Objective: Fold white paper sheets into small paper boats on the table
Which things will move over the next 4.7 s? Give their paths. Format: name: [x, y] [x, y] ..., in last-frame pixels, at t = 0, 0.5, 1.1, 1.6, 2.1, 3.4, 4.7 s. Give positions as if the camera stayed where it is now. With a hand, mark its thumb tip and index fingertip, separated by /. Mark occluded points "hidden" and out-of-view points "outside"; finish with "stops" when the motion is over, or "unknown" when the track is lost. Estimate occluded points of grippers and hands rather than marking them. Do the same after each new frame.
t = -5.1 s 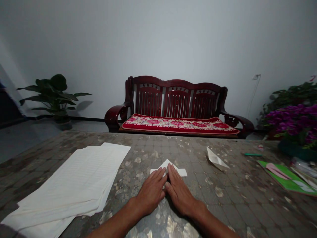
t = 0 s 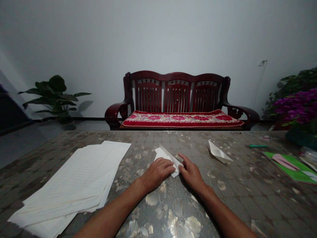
left hand: [172, 173]/[174, 172] [171, 176]/[172, 171] [162, 166]/[166, 164] [167, 178]/[170, 166] [170, 173]/[172, 168] [169, 170]/[170, 171] [168, 176]/[172, 171]
right hand: [181, 166]/[178, 154] [181, 165]/[179, 155] [179, 169]/[175, 157] [180, 167]/[178, 155] [180, 165]/[177, 156] [179, 172]/[177, 166] [179, 168]/[179, 172]

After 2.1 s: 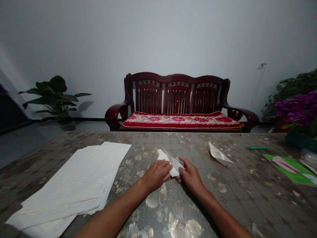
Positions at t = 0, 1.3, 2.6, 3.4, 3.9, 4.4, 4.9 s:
folded white paper sheet: [170, 163] [168, 159] [165, 160] [167, 160] [172, 160] [167, 159] [164, 161]
left hand: [170, 175]/[172, 170] [170, 172]/[170, 173] [169, 178]/[172, 173] [169, 169]/[171, 170] [164, 166]/[170, 160] [164, 165]/[167, 164] [172, 171]/[169, 170]
right hand: [180, 167]/[178, 158] [179, 174]/[177, 168] [179, 170]/[180, 174] [178, 167]/[178, 167] [181, 165]/[181, 163] [177, 166]/[176, 164] [178, 162]/[179, 167]

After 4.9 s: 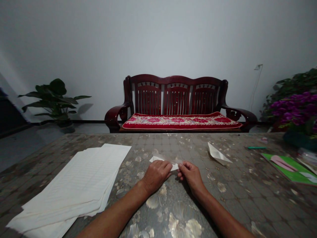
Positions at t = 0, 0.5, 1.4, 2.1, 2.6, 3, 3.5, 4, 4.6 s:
folded white paper sheet: [163, 162] [162, 161] [172, 163] [159, 190] [160, 192] stops
left hand: [171, 172]/[169, 171] [173, 175]/[176, 169] [172, 164]/[174, 164] [166, 177]/[171, 174] [166, 191]/[173, 177] [166, 189]/[173, 178] [165, 185]/[173, 179] [165, 186]/[172, 179] [166, 180]/[172, 173]

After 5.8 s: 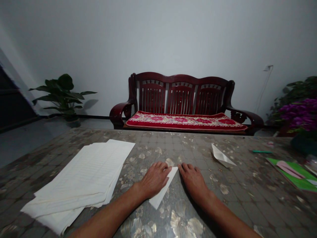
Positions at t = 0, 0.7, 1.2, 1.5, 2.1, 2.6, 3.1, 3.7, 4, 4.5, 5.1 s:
folded white paper sheet: [162, 190] [165, 190] [165, 189] [165, 192] [167, 195] [168, 199] [168, 189] [168, 163] [165, 168] [166, 166] [168, 162]
left hand: [167, 178]/[172, 171] [167, 178]/[171, 172] [168, 164]/[171, 162] [170, 167]/[173, 165] [171, 167]/[173, 168] [171, 173]/[170, 173] [170, 163]/[169, 165] [154, 163]/[151, 161] [148, 164]/[148, 162] [145, 162]/[146, 160] [150, 165]/[149, 163]
right hand: [185, 173]/[178, 165] [189, 170]/[181, 163] [176, 179]/[167, 173] [175, 179]/[167, 177] [175, 180]/[168, 178] [177, 181]/[168, 181] [182, 175]/[177, 167] [185, 174]/[179, 170] [183, 178]/[179, 165] [180, 180]/[176, 164] [179, 172]/[178, 164]

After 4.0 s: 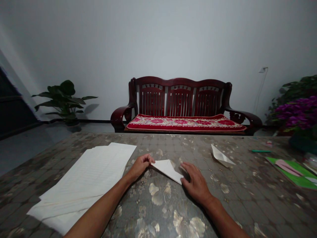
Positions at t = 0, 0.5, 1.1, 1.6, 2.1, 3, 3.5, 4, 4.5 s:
folded white paper sheet: [167, 169] [167, 167] [170, 163] [165, 169] [166, 170] [166, 169] [166, 169] [163, 167] [163, 167]
left hand: [150, 165]/[150, 164] [147, 164]/[148, 162] [152, 166]/[151, 165] [151, 168]/[154, 168] [162, 181]/[164, 179] [170, 187]/[170, 181] [172, 185]/[173, 183] [170, 182]/[166, 184] [169, 179]/[168, 180]
right hand: [185, 179]/[180, 165] [181, 181]/[177, 165] [181, 172]/[179, 165] [180, 179]/[171, 174] [176, 181]/[170, 175] [179, 176]/[174, 168] [179, 173]/[175, 166] [177, 178]/[171, 169] [178, 179]/[173, 169]

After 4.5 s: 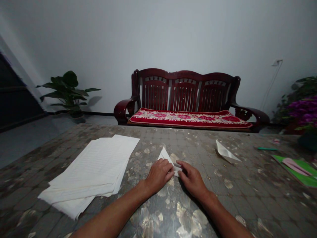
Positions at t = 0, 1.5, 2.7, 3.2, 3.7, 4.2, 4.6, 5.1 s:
left hand: [172, 172]/[171, 173] [172, 183]/[176, 176] [161, 152]/[160, 143] [163, 162]/[167, 155] [161, 157]/[164, 152] [171, 171]/[169, 169] [173, 170]/[172, 168] [167, 168]/[171, 170]
right hand: [181, 172]/[176, 163] [179, 172]/[175, 163] [178, 179]/[174, 178] [180, 178]/[174, 178] [179, 174]/[175, 173] [180, 169]/[179, 172] [181, 168]/[180, 172] [182, 165]/[180, 167]

